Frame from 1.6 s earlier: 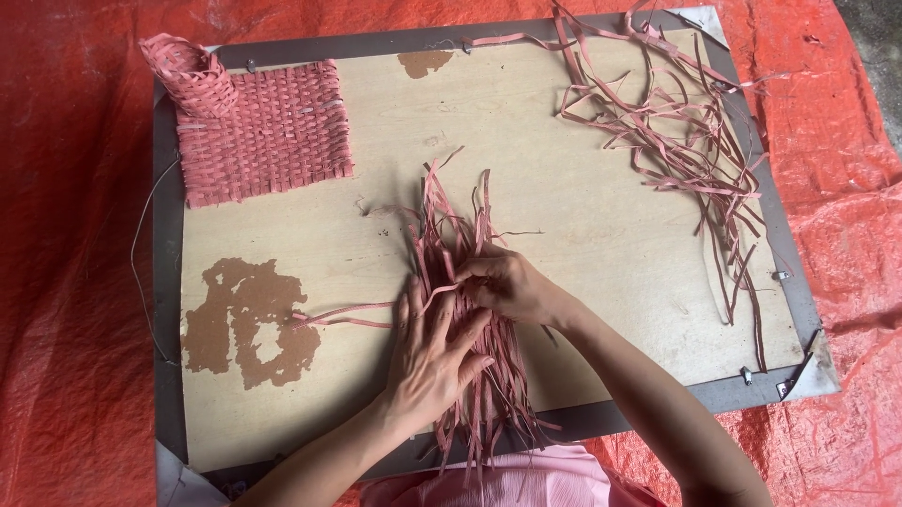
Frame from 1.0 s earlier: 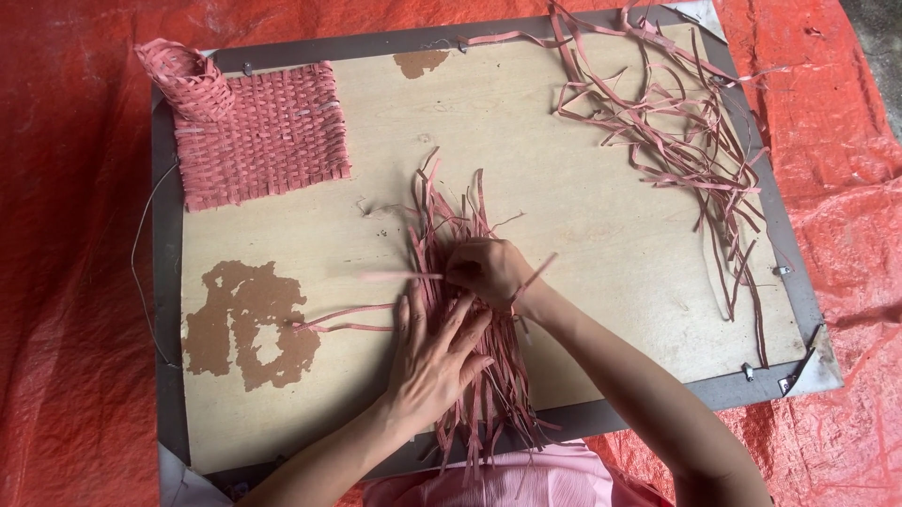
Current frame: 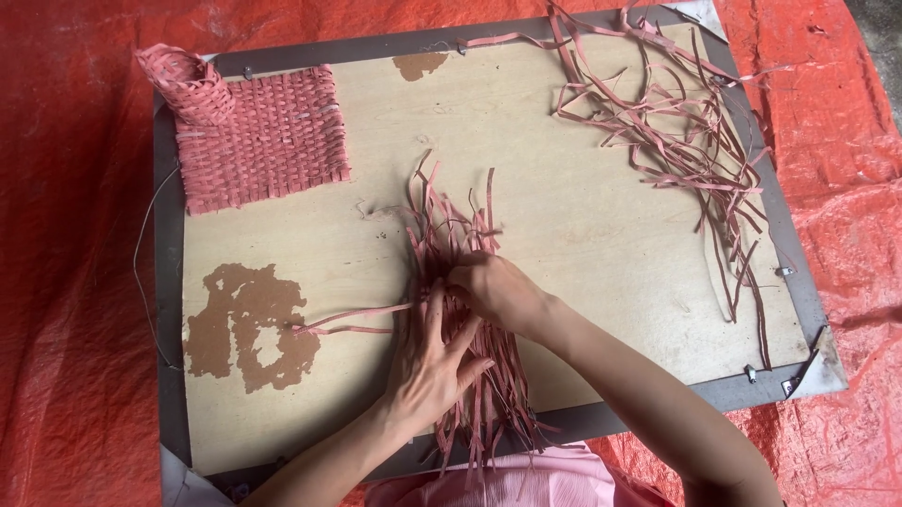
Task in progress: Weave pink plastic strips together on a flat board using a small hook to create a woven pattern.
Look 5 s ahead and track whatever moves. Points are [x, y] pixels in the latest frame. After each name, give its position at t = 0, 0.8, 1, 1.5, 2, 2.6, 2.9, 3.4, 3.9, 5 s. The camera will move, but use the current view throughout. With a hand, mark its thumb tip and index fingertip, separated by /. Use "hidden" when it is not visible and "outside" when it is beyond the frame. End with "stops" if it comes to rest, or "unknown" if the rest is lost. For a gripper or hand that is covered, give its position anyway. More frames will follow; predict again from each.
left hand: [491, 360]/[482, 306] [494, 357]/[461, 306] [495, 357]/[465, 303] [497, 359]/[460, 299] [493, 358]/[459, 300] [496, 361]/[454, 303] [494, 361]/[457, 307] [489, 359]/[457, 304] [494, 359]/[461, 302] [490, 357]/[458, 319]
right hand: [447, 284]/[454, 293] [454, 274]/[444, 277] [457, 266]/[455, 267] [446, 271]/[443, 262] [444, 287]/[446, 289] [448, 291]/[444, 281] [450, 273]/[447, 272] [452, 284]/[438, 280] [439, 300]/[443, 292] [434, 283]/[429, 244]

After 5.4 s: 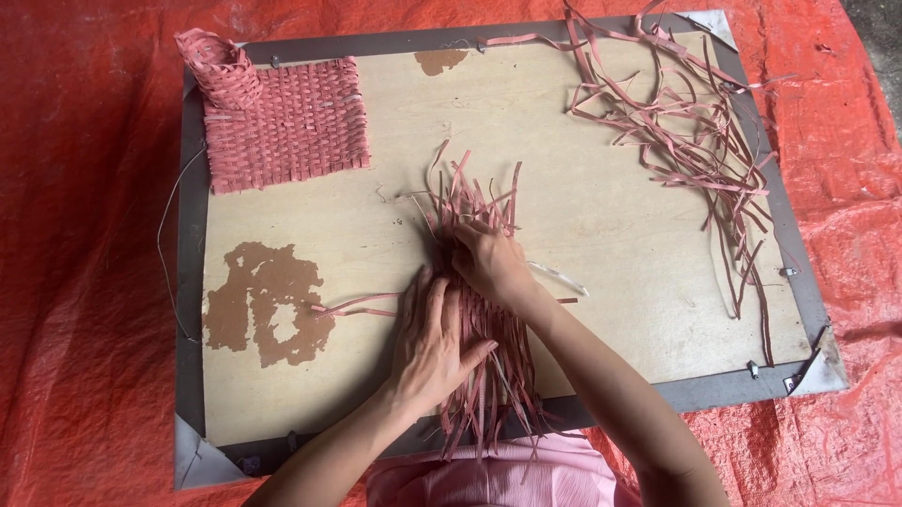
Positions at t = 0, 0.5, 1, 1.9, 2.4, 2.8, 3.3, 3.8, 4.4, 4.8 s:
right hand: [455, 258]/[450, 238] [452, 256]/[443, 226] [453, 252]/[448, 226] [488, 248]/[454, 226] [461, 256]/[462, 249] [443, 260]/[459, 247] [442, 251]/[449, 250] [450, 273]/[449, 264] [449, 271]/[459, 270] [447, 268]/[456, 277]

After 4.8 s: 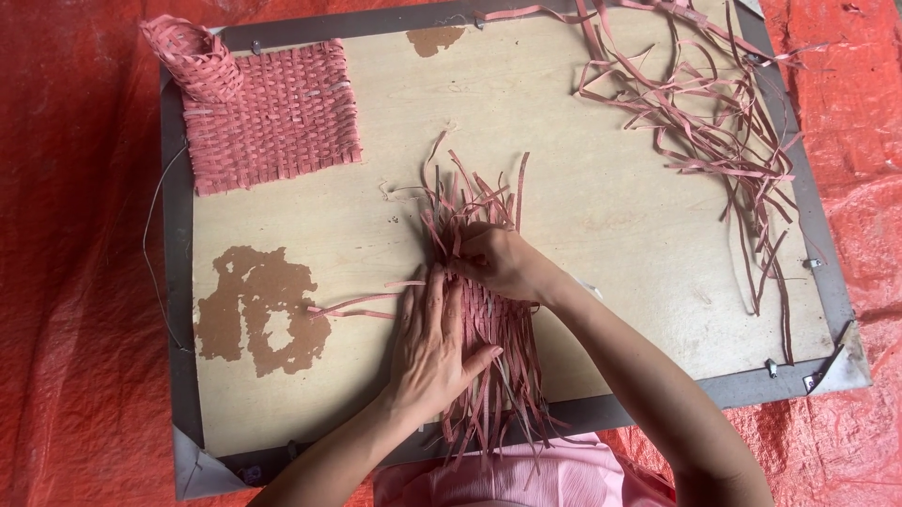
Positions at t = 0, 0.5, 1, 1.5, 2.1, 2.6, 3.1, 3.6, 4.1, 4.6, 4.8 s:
left hand: [501, 350]/[458, 283] [503, 352]/[456, 287] [505, 353]/[455, 287] [503, 355]/[459, 286] [503, 356]/[452, 290] [504, 357]/[459, 340] [481, 362]/[459, 319] [462, 349]/[453, 313] [422, 343]/[434, 306] [424, 340]/[440, 323] [428, 338]/[440, 325]
right hand: [446, 270]/[456, 278] [476, 266]/[471, 269] [479, 275]/[468, 274] [514, 326]/[502, 289] [462, 289]/[447, 287] [448, 281]/[445, 285] [448, 282]/[446, 284] [447, 288]/[455, 286] [451, 294]/[452, 286] [460, 298]/[459, 292] [450, 311]/[443, 309]

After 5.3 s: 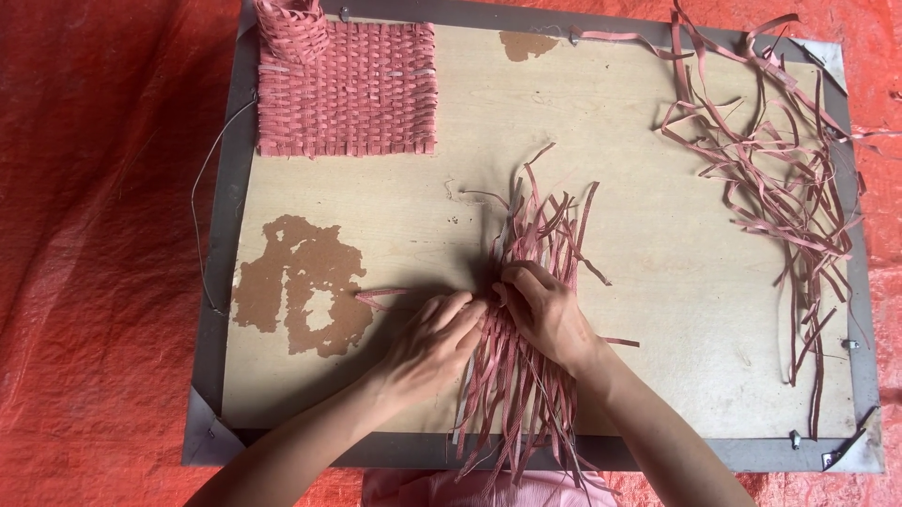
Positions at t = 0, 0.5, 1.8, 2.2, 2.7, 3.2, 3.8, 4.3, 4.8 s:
partly woven bundle of pink plastic strips: [526, 320] [529, 319] [515, 311] stops
left hand: [464, 333]/[477, 321] [470, 328]/[480, 317] [477, 268]/[498, 244] [495, 254]/[505, 243] [499, 251]/[505, 242] [489, 251]/[489, 252] [472, 258]/[485, 257] [460, 255]/[451, 222] [414, 240]/[439, 225]
right hand: [501, 289]/[498, 283] [507, 287]/[506, 280] [494, 294]/[498, 294] [495, 297]/[497, 293] [494, 295]/[496, 292] [488, 291]/[495, 285] [496, 272]/[491, 265] [495, 275]/[514, 264] [485, 279]/[485, 273]

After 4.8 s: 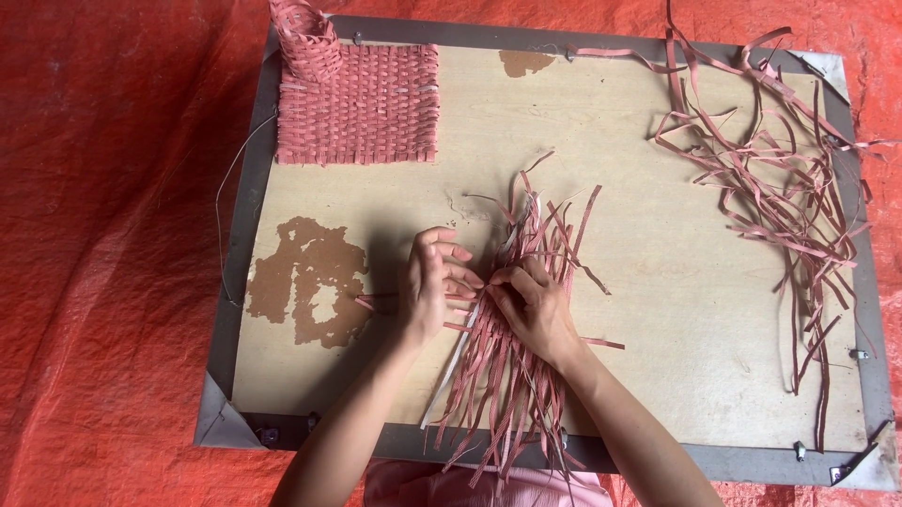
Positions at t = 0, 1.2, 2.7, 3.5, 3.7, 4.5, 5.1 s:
left hand: [425, 248]/[450, 235] [483, 284]/[491, 278] [477, 281]/[489, 261] [483, 280]/[487, 271] [482, 283]/[480, 257] [482, 280]/[491, 277] [476, 273]/[486, 274]
right hand: [493, 287]/[494, 282] [492, 288]/[496, 284] [494, 288]/[496, 285] [498, 278]/[493, 256] [497, 277]/[494, 250] [503, 277]/[497, 258] [495, 283]/[495, 279]

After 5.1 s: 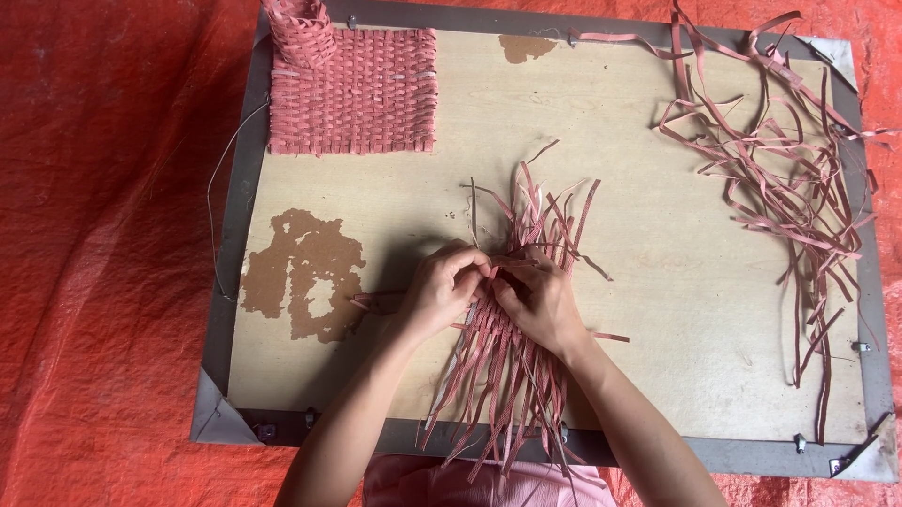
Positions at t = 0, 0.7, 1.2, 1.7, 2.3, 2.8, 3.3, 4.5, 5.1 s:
partly woven bundle of pink plastic strips: [513, 314] [514, 314] [522, 315] [527, 314] [535, 311] [531, 316] stops
left hand: [475, 268]/[486, 270] [473, 261]/[472, 250] [474, 322]/[475, 300] [478, 336]/[472, 314] [487, 336]/[476, 312] [477, 340]/[472, 319] [470, 334]/[471, 315] [480, 343]/[477, 292] [481, 343]/[484, 286]
right hand: [495, 279]/[495, 275] [494, 282]/[504, 263] [498, 299]/[493, 293] [507, 311]/[501, 304] [577, 297]/[563, 292] [558, 357]/[549, 290] [560, 344]/[550, 298] [548, 342]/[530, 284] [518, 294]/[500, 292]

